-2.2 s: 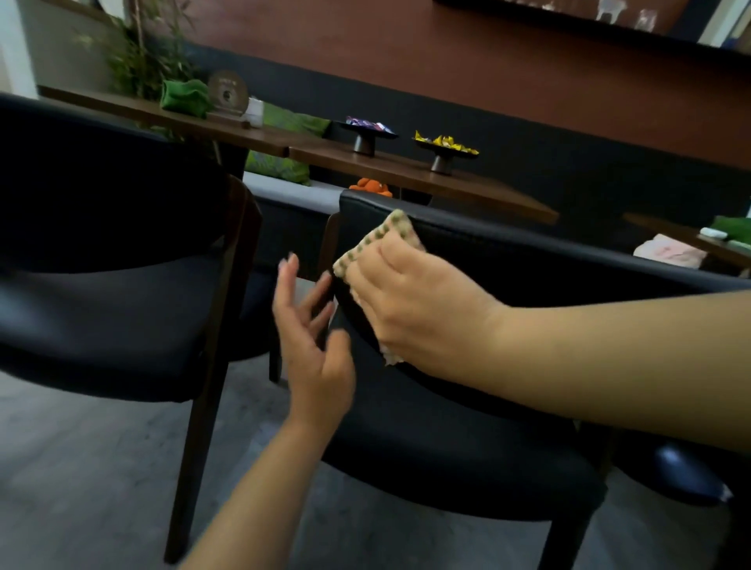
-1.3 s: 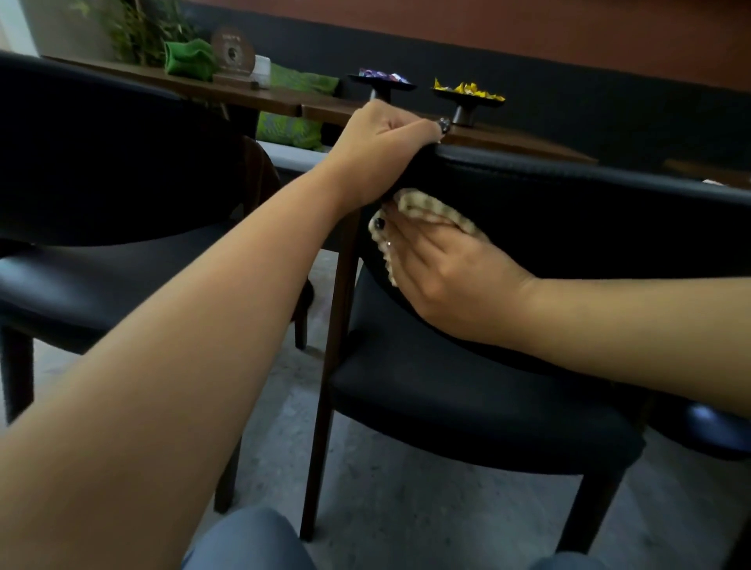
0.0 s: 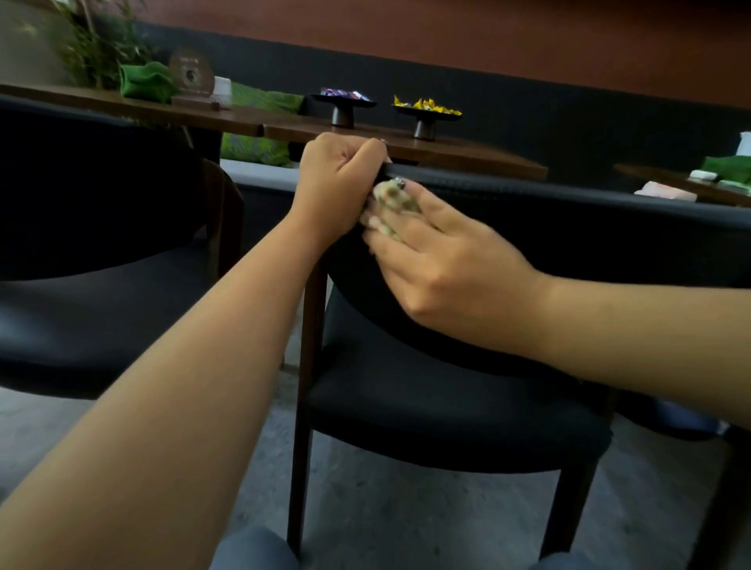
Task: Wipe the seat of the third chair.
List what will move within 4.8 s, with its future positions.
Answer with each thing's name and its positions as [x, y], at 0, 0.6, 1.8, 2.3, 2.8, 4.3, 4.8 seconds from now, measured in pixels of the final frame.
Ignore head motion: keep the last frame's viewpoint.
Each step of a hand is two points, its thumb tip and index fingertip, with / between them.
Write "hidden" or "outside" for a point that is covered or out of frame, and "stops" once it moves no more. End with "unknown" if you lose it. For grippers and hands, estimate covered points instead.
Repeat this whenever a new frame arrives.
checkered cleaning cloth: [391, 202] [419, 321] [481, 287] [570, 245] [719, 208] [674, 312] [521, 382]
left hand: [377, 150]/[360, 190] [381, 145]/[370, 188] [468, 137]/[443, 185] [488, 136]/[447, 187] [653, 144]/[560, 192] [663, 158]/[596, 193] [661, 151]/[600, 185]
right hand: [401, 237]/[384, 211] [421, 360]/[402, 342] [472, 315]/[453, 301] [534, 298]/[523, 270] [651, 249]/[663, 208] [663, 298]/[648, 302] [538, 368]/[530, 351]

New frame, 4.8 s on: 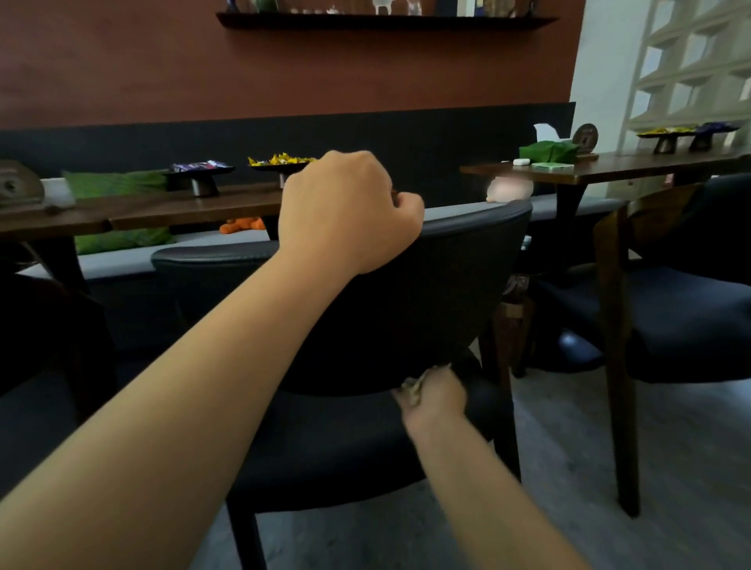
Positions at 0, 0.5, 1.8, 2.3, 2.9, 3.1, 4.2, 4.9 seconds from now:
checkered cleaning cloth: [413, 387] [473, 363] [530, 249] [382, 363] [535, 241] [490, 313] [464, 252] [519, 281]
left hand: [404, 190]/[367, 227] [366, 206]/[314, 266] [362, 205]/[311, 264] [359, 206]/[302, 263] [359, 205]/[314, 264] [356, 209]/[304, 264] [356, 209]/[298, 262] [352, 206]/[304, 263]
right hand: [421, 369]/[412, 357] [482, 344]/[469, 336] [520, 254]/[504, 244] [335, 381]/[412, 369] [522, 256]/[513, 238] [460, 332]/[495, 304] [441, 287]/[489, 244] [501, 298]/[499, 274]

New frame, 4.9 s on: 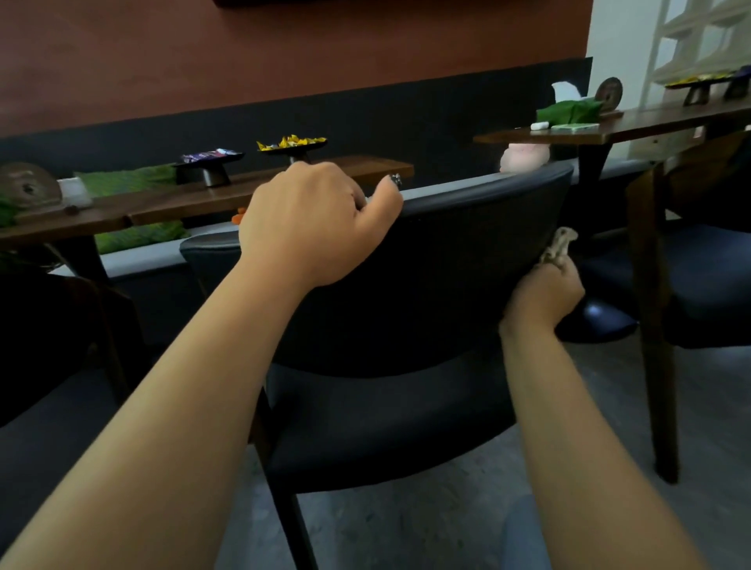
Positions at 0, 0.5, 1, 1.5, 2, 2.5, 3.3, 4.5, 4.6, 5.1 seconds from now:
checkered cleaning cloth: [559, 248] [404, 328] [392, 327] [339, 348] [267, 432] [312, 432] [500, 375] [385, 496] [334, 481] [270, 469]
left hand: [389, 174]/[341, 240] [373, 172]/[332, 234] [232, 267]/[193, 286] [223, 366]/[233, 346] [250, 472]/[259, 462] [295, 460]/[311, 461] [359, 451]/[359, 459] [252, 481]/[288, 484] [239, 502]/[279, 499] [254, 481]/[289, 480]
right hand: [540, 267]/[536, 242] [400, 350]/[437, 301] [398, 341]/[375, 321] [357, 365]/[331, 348] [278, 451]/[259, 424] [328, 443]/[306, 419] [521, 395]/[495, 370] [380, 488]/[359, 484] [334, 471]/[313, 468] [309, 490]/[290, 489]

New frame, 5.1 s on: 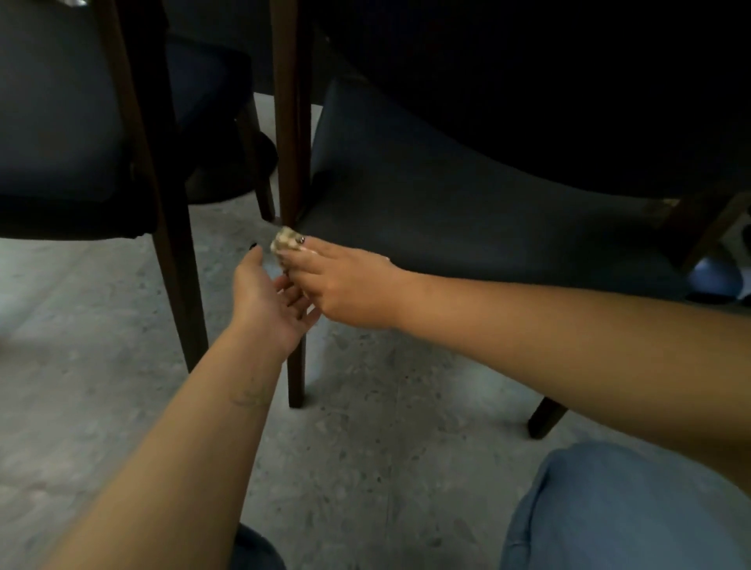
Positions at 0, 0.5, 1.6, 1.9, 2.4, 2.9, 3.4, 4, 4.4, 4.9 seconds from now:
checkered cleaning cloth: [289, 243] [471, 307] [506, 334] [558, 322] [616, 234] [377, 211] [354, 232] [311, 217] [311, 242] [319, 214]
left hand: [266, 246]/[306, 266] [407, 256]/[406, 277] [410, 257]/[399, 271] [396, 255]/[383, 268] [333, 263]/[350, 279] [310, 267]/[356, 280] [307, 272]/[345, 293] [299, 252]/[351, 274] [302, 253]/[351, 276] [324, 241]/[358, 265]
right hand: [326, 286]/[305, 275] [511, 330]/[482, 326] [512, 325]/[503, 320] [566, 307]/[545, 291] [617, 260]/[620, 228] [344, 237]/[346, 205] [357, 228]/[384, 205] [315, 204]/[329, 178] [300, 202]/[316, 177] [320, 204]/[318, 177]

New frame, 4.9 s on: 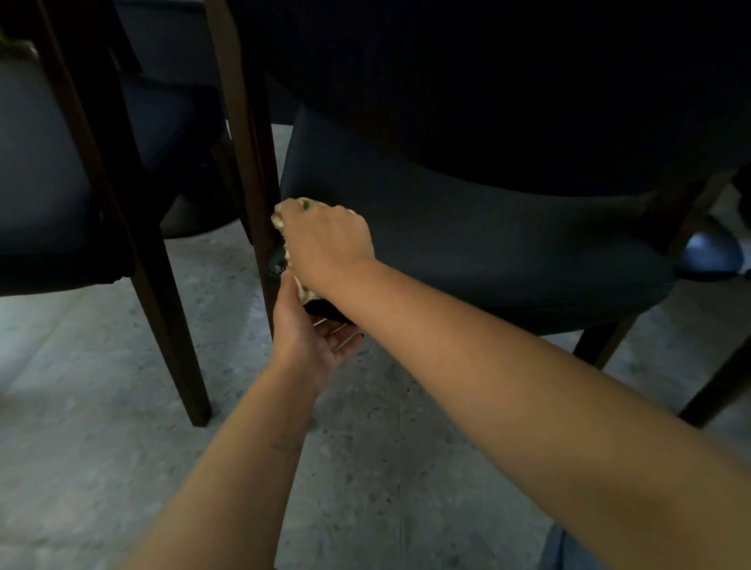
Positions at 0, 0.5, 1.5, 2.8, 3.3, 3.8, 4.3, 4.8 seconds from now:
checkered cleaning cloth: [291, 241] [414, 239] [606, 246] [243, 226] [224, 101] [251, 213] [301, 218] [436, 238]
left hand: [299, 267]/[338, 286] [345, 268]/[354, 287] [343, 272]/[350, 285] [181, 292]/[226, 293] [175, 294]/[219, 288] [169, 294]/[210, 286] [268, 257]/[269, 247] [391, 247]/[375, 205]
right hand: [290, 231]/[286, 204] [417, 231]/[416, 206] [620, 230]/[610, 219] [261, 188]/[259, 168] [219, 178]/[250, 165] [238, 280]/[261, 270] [303, 265]/[274, 235] [445, 281]/[408, 246]

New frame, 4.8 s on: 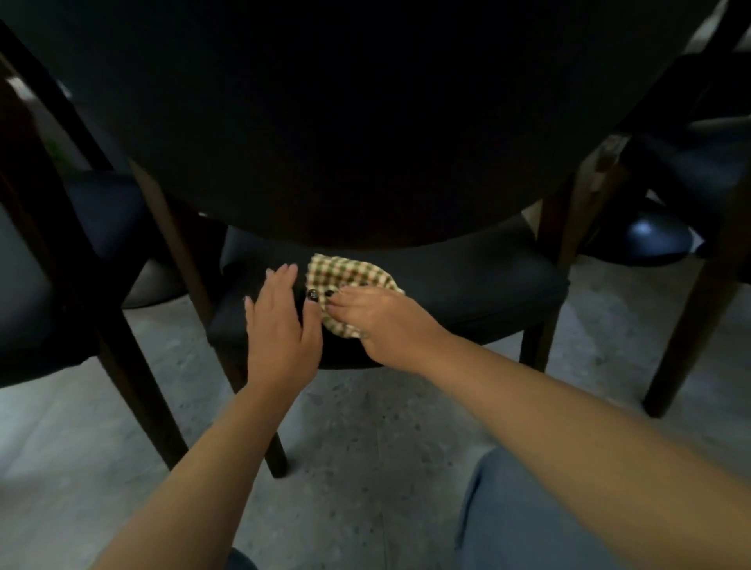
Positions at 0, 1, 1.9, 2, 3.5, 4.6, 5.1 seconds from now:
checkered cleaning cloth: [346, 283] [587, 135] [545, 234] [538, 215] [530, 361] [534, 241] [429, 270]
left hand: [307, 298]/[290, 264] [507, 281]/[497, 245] [506, 283]/[496, 247] [507, 282]/[497, 245] [503, 284]/[492, 247] [333, 346]/[300, 291] [283, 360]/[278, 275]
right hand: [359, 319]/[324, 293] [610, 81]/[587, 97] [550, 262]/[529, 246] [540, 249]/[522, 239] [552, 342]/[530, 345] [517, 249]/[514, 245] [404, 284]/[416, 269]

